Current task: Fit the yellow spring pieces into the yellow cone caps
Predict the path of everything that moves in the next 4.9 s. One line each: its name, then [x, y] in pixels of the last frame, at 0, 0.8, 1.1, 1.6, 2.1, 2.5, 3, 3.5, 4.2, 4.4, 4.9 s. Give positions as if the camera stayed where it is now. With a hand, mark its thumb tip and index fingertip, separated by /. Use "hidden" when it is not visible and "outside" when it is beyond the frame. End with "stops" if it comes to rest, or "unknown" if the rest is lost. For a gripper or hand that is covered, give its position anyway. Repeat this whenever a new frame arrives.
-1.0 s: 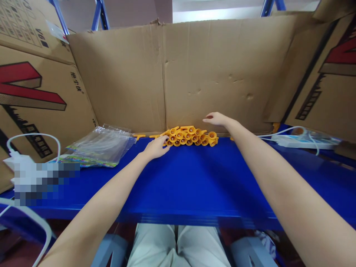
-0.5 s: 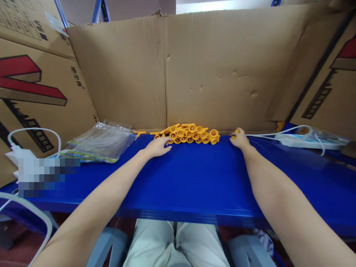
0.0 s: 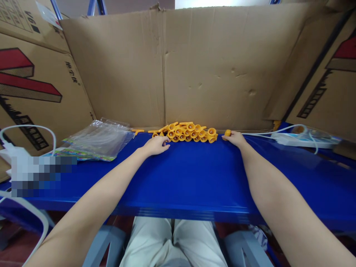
yellow T-shaped spring piece: [137, 131] [137, 131] [137, 131] [140, 132] [141, 133] [147, 138] [149, 138] [150, 130] [152, 116] [157, 116] [156, 136]
yellow cone cap: [230, 134] [227, 136] [227, 136] [227, 135] [227, 136] [227, 135] [227, 136] [227, 136] [226, 136] [226, 134] [213, 120]
left hand: [168, 146]/[169, 143] [133, 147]/[131, 142] [134, 140]/[130, 134] [137, 139]/[137, 135] [138, 140]/[140, 138] [146, 139]/[148, 140] [145, 141]/[151, 133] unknown

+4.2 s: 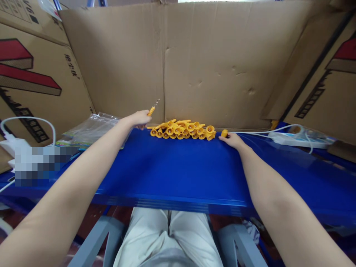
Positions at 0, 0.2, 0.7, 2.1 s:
yellow T-shaped spring piece: [151, 111] [157, 112] [156, 132] [161, 135]
yellow cone cap: [224, 133] [224, 132] [212, 117] [190, 137]
left hand: [151, 121]/[151, 119] [158, 119]/[159, 120] [158, 135]/[157, 132] [161, 137]/[162, 134]
right hand: [219, 138]/[221, 137] [220, 136]/[222, 135] [210, 120]/[212, 116] [189, 138]/[186, 134]

